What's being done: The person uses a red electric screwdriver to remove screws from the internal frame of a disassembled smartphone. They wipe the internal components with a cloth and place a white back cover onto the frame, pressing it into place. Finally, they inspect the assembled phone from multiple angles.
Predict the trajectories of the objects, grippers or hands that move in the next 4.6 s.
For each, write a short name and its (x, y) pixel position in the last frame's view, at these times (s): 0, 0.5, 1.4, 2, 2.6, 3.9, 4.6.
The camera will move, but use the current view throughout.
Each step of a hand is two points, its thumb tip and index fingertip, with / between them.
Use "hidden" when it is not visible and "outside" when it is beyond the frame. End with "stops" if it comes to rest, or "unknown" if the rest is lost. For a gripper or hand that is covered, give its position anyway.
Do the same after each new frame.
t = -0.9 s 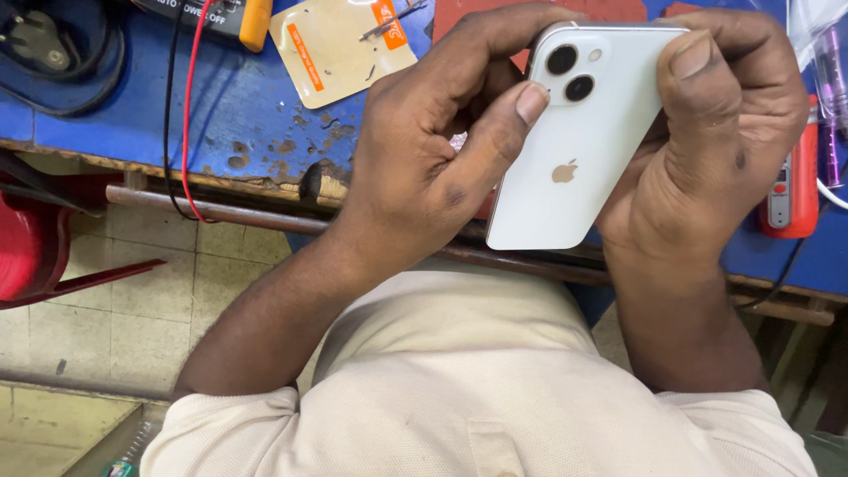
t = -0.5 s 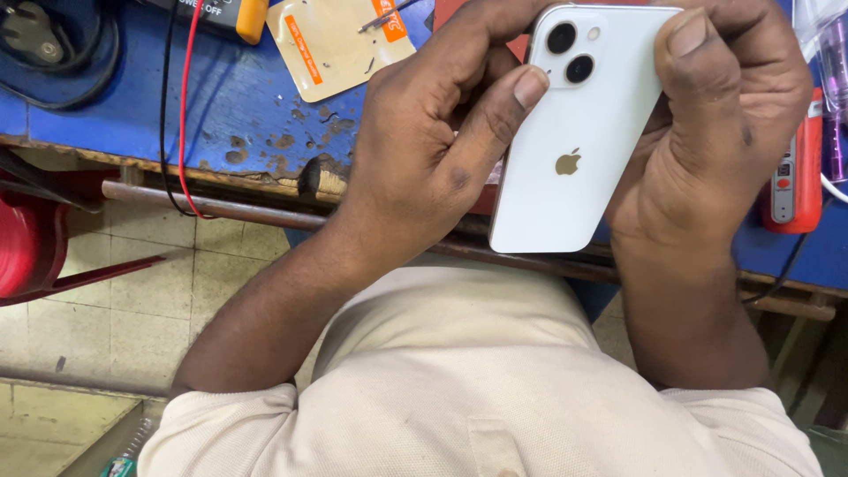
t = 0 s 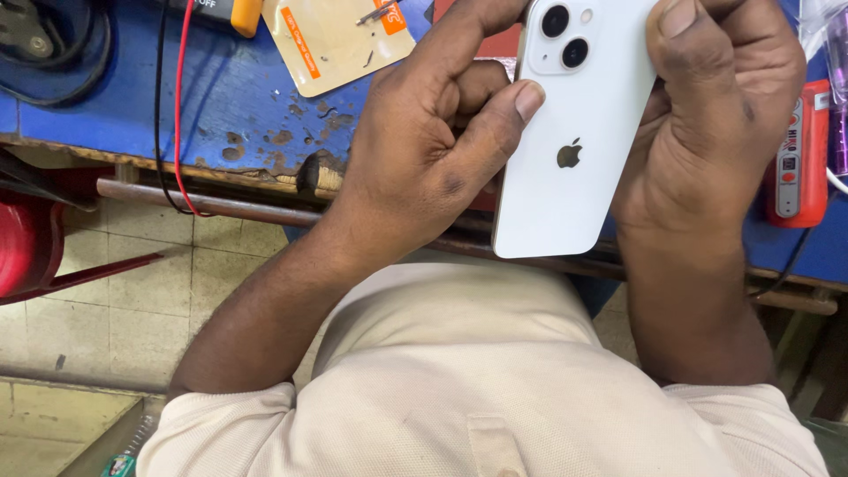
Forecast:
white smartphone: (576, 125) (554, 108) (562, 108) (563, 73) (570, 68) (595, 91) (574, 112)
left hand: (529, 89)/outside (512, 76)/outside (507, 95)/outside (539, 115)/(521, 4) (536, 129)/(524, 15) (538, 159)/(532, 24) (548, 63)/(539, 31)
right hand: (680, 23)/(658, 48) (619, 77)/(628, 5) (631, 66)/(648, 14) (636, 41)/(632, 36) (644, 31)/(646, 52) (720, 24)/(704, 37) (692, 35)/(676, 41)

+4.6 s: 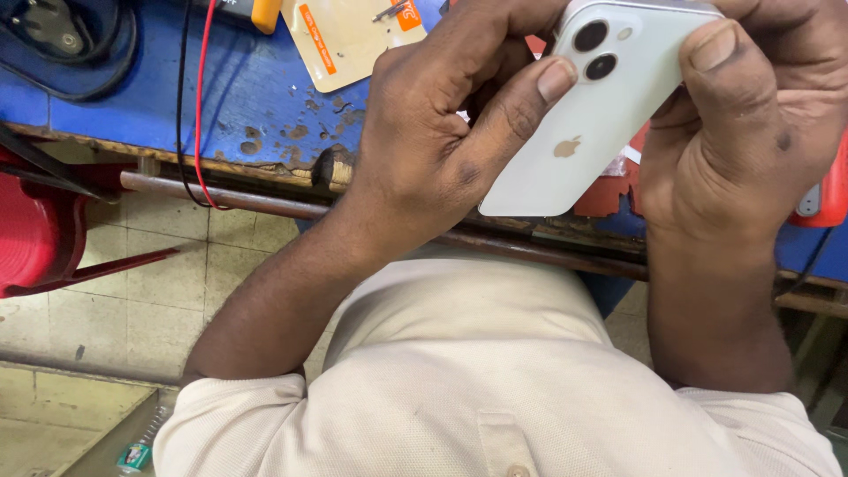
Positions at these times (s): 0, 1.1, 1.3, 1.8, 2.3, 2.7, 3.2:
white smartphone: (590, 117) (575, 122) (571, 127) (564, 138) (583, 110) (598, 61) (627, 64)
left hand: (564, 68)/(555, 36) (534, 51)/(545, 42) (534, 51)/(540, 49) (537, 61)/(539, 66) outside/(524, 35) (540, 108)/(515, 115) (562, 123)/(552, 132)
right hand: (712, 40)/(696, 45) (683, 61)/(691, 60) (682, 67)/(690, 63) (655, 81)/(667, 69) (674, 2)/(663, 24) outside/(707, 35) outside/(719, 36)

